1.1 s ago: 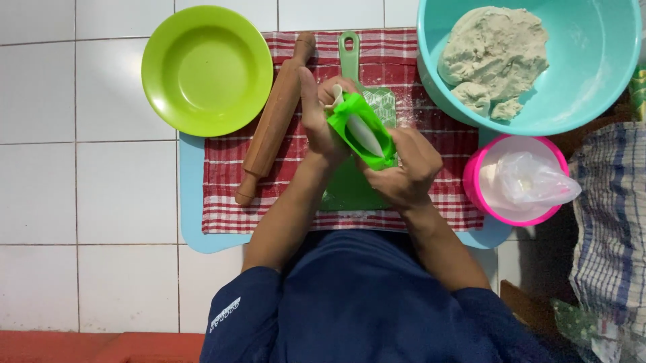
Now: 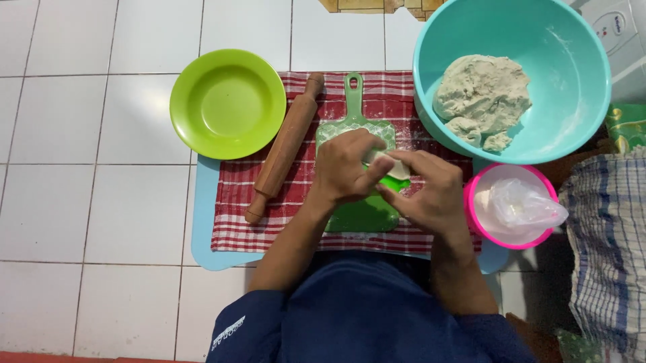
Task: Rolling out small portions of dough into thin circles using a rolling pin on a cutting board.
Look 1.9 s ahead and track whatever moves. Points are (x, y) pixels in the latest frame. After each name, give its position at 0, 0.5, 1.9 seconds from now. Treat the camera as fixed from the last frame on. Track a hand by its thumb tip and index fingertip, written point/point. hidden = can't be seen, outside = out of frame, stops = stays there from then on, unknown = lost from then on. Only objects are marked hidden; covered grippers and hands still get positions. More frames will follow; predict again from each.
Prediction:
green dumpling mold: (392, 179) (360, 137) (401, 163)
thin piece of dough: (394, 166) (343, 115) (581, 159)
left hand: (392, 162)/(382, 149) (378, 149)/(366, 128) (383, 171)/(390, 145)
right hand: (371, 186)/(385, 157) (402, 159)/(395, 155) (555, 168)/(602, 165)

